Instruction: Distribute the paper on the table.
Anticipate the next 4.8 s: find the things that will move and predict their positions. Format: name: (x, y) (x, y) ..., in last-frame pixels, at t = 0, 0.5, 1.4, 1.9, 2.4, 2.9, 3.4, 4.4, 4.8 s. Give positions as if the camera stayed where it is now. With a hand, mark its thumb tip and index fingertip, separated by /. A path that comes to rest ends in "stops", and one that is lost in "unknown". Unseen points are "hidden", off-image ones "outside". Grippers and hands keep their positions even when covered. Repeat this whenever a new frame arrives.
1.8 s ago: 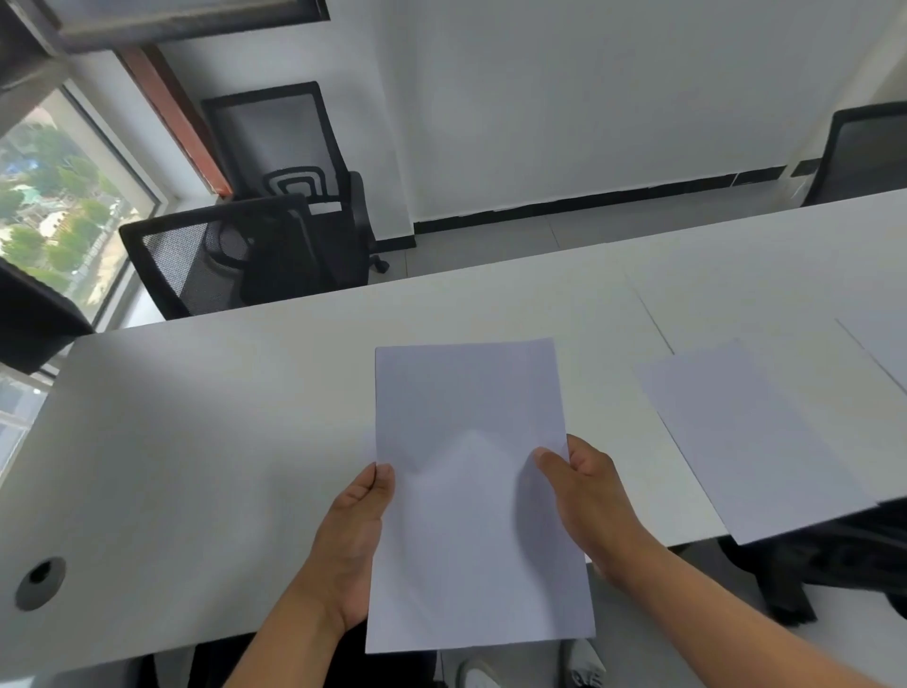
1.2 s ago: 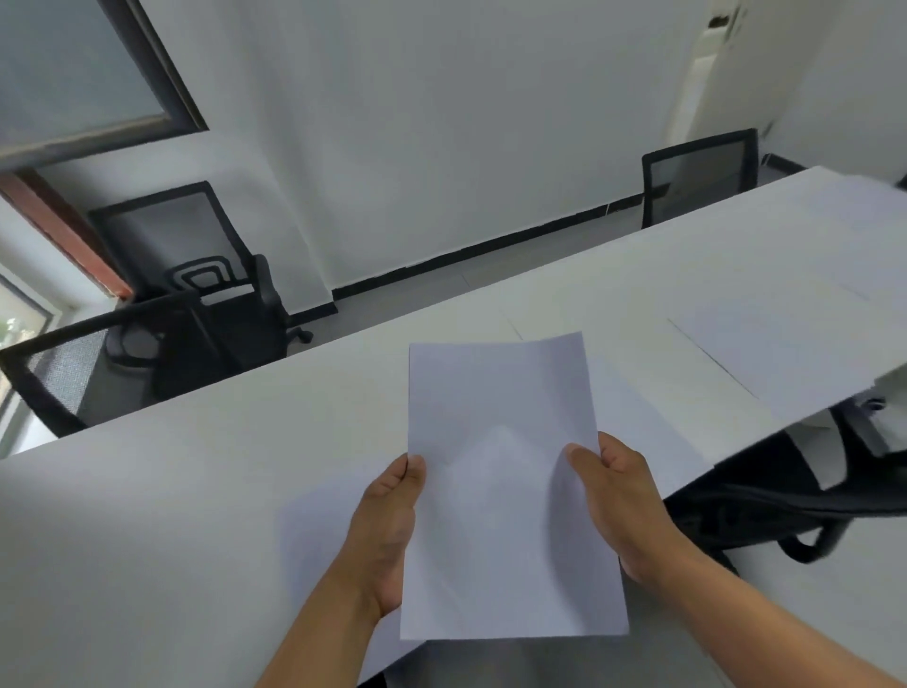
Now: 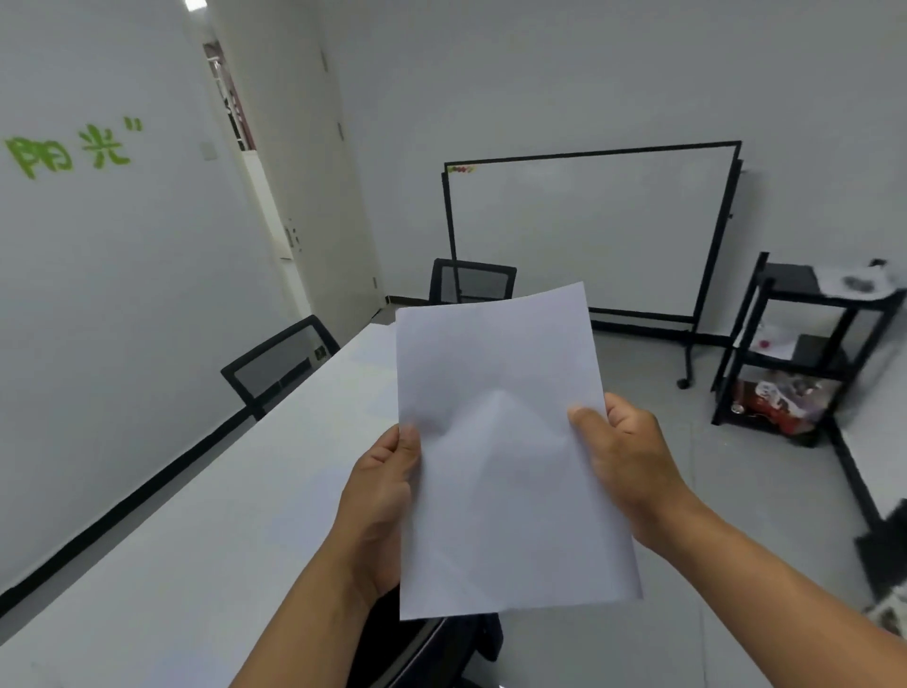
white paper sheets: (507, 454) (637, 328) (813, 167) (768, 151) (714, 137) (625, 139) (552, 132) (428, 152) (380, 157)
left hand: (413, 424)/(439, 423) (554, 291)/(573, 295) (744, 148)/(765, 149) (717, 138)/(737, 135) (681, 131)/(686, 138) (599, 140)/(602, 142) (534, 129)/(538, 131) (417, 152)/(424, 153) (370, 155)/(375, 158)
right hand: (573, 411)/(570, 431) (710, 289)/(690, 301) (869, 144)/(884, 161) (809, 124)/(802, 147) (743, 113)/(730, 134) (639, 124)/(634, 127) (563, 121)/(559, 127) (432, 145)/(438, 151) (382, 150)/(387, 155)

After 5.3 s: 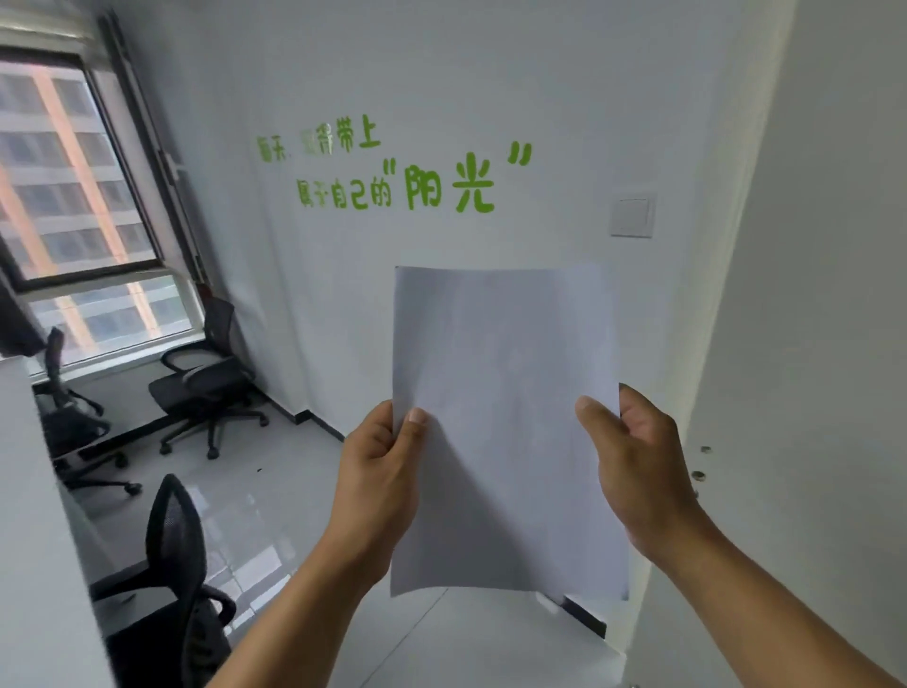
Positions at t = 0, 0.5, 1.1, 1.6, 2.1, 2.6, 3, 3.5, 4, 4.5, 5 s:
white paper sheets: (507, 426) (367, 342) (274, 329) (217, 335) (140, 329) (74, 361) (40, 393) (12, 465) outside (2, 527) (3, 526)
left hand: (413, 410)/(437, 423) (304, 341)/(322, 339) (221, 333)/(237, 327) (172, 344)/(184, 341) (93, 348)/(107, 341) (31, 380)/(43, 376) (12, 417)/(16, 414) outside outside outside outside
right hand: (582, 404)/(630, 438) (407, 318)/(427, 341) (303, 308)/(316, 325) (234, 315)/(246, 329) (153, 305)/(147, 313) (79, 341)/(75, 346) (24, 369)/(43, 377) outside/(7, 445) outside outside/(5, 512) outside/(4, 510)

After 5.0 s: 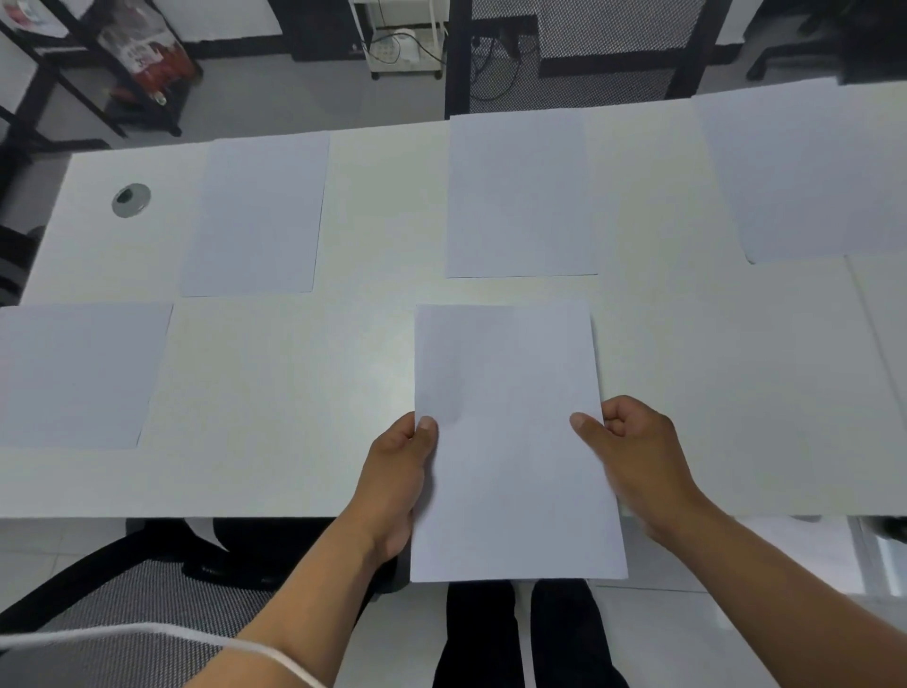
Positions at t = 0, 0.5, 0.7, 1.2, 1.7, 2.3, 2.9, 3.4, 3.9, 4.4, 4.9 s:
white paper sheets: (512, 436) (474, 431) (439, 412) (467, 406) (470, 431) (488, 439) (645, 397) (886, 435) outside outside (839, 435)
white paper sheet: hidden (523, 430) (554, 425) (607, 422) (591, 417) (520, 397) stops
left hand: (430, 422)/(454, 421) (394, 409)/(422, 406) (369, 394)/(397, 389) (378, 374)/(406, 370) (388, 401)/(415, 397) (403, 407)/(430, 402) (537, 354)/(571, 374) (763, 402)/(790, 420) (887, 437)/(902, 439) (807, 411)/(828, 421) (753, 407)/(771, 416)
right hand: (574, 414)/(590, 436) (583, 407)/(613, 442) (611, 399)/(632, 431) (627, 399)/(646, 430) (609, 406)/(641, 409) (624, 391)/(654, 392) (761, 385)/(828, 427) outside outside outside outside

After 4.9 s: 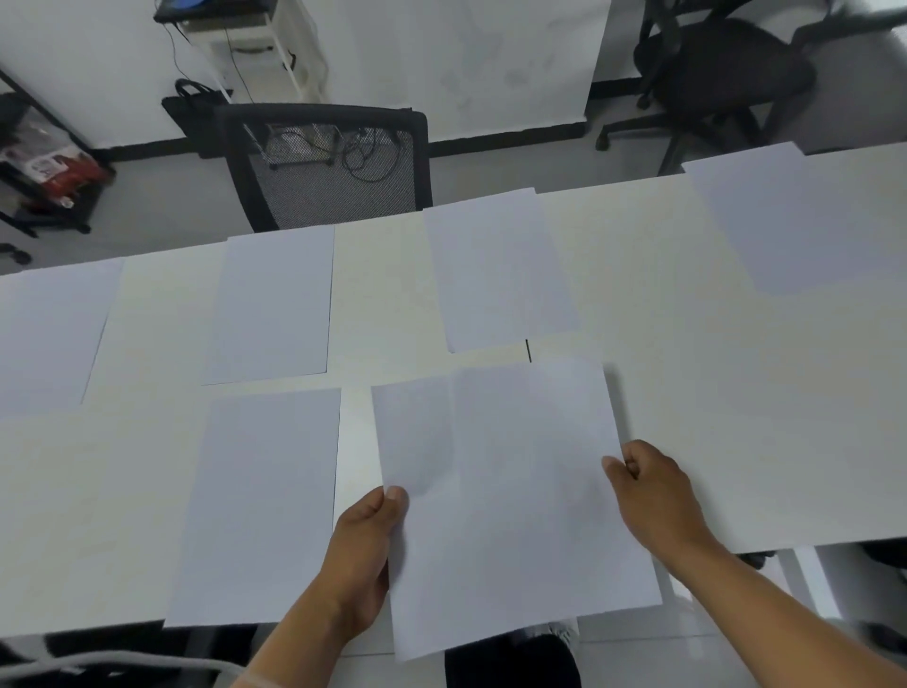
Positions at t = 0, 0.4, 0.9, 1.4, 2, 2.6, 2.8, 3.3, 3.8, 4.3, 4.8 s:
white paper sheets: (479, 508) (445, 497) (421, 496) (435, 510) (460, 498) (506, 456) (533, 446) (757, 436) outside outside outside
white paper sheet: (546, 489) (575, 479) (585, 473) (586, 475) (590, 474) (586, 451) stops
left hand: (404, 491)/(428, 496) (382, 482)/(405, 492) (351, 484)/(378, 486) (362, 489)/(387, 497) (389, 476)/(415, 481) (430, 437)/(450, 454) (455, 428)/(455, 456) (626, 412)/(625, 453) (823, 404)/(833, 421) (849, 399)/(844, 418) (846, 402)/(837, 434)
right hand: (612, 461)/(638, 483) (641, 455)/(656, 476) (647, 444)/(654, 459) (643, 446)/(651, 463) (614, 435)/(624, 454) (584, 437)/(630, 453) (616, 428)/(665, 447) (794, 418)/(861, 450) outside outside outside

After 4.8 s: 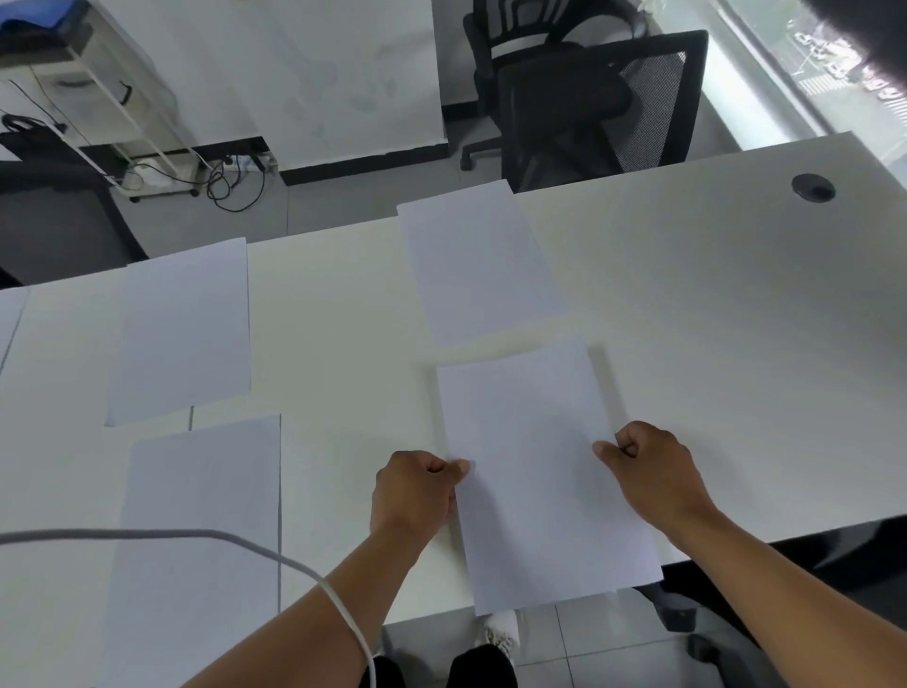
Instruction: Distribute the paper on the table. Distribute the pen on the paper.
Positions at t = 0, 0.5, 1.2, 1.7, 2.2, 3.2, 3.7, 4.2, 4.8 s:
white paper sheets: (539, 471) (542, 463) (541, 467) (512, 439) (512, 439) hidden hidden hidden hidden
left hand: (467, 459)/(452, 494) (467, 453)/(449, 473) (468, 449)/(438, 470) (296, 341)/(266, 375) unknown
right hand: (600, 443)/(621, 464) (601, 436)/(626, 451) (599, 427)/(629, 443) (399, 315)/(424, 295) unknown

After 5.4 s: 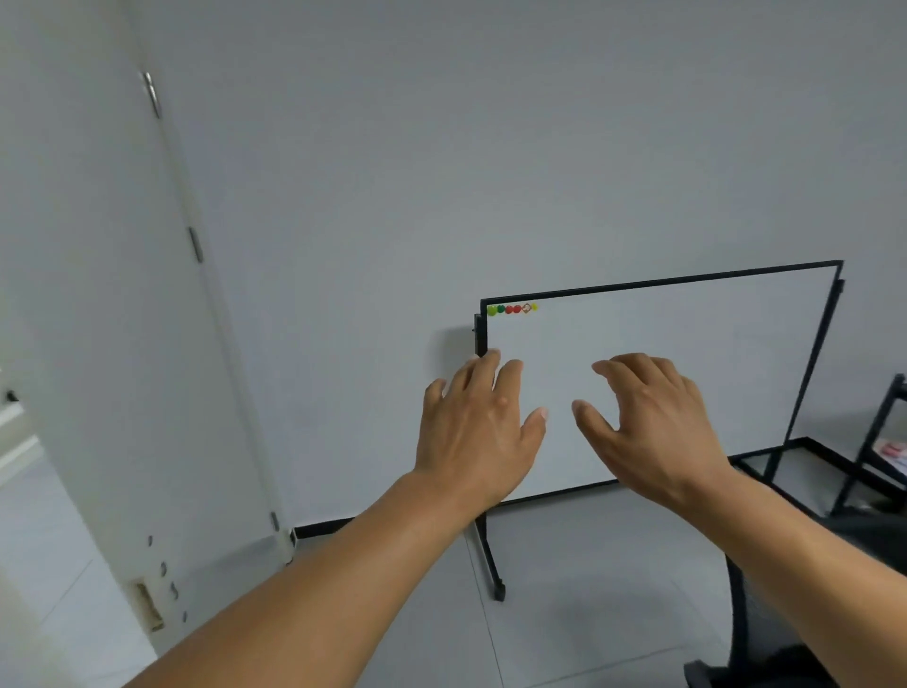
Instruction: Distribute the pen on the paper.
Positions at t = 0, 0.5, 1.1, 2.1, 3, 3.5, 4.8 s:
left hand: (540, 409)/(515, 361) (566, 326)/(558, 297) (661, 295)/(656, 273) (800, 276)/(809, 256) outside outside outside
right hand: (584, 407)/(602, 377) (590, 336)/(614, 319) (686, 296)/(714, 279) (827, 274)/(866, 262) outside outside outside

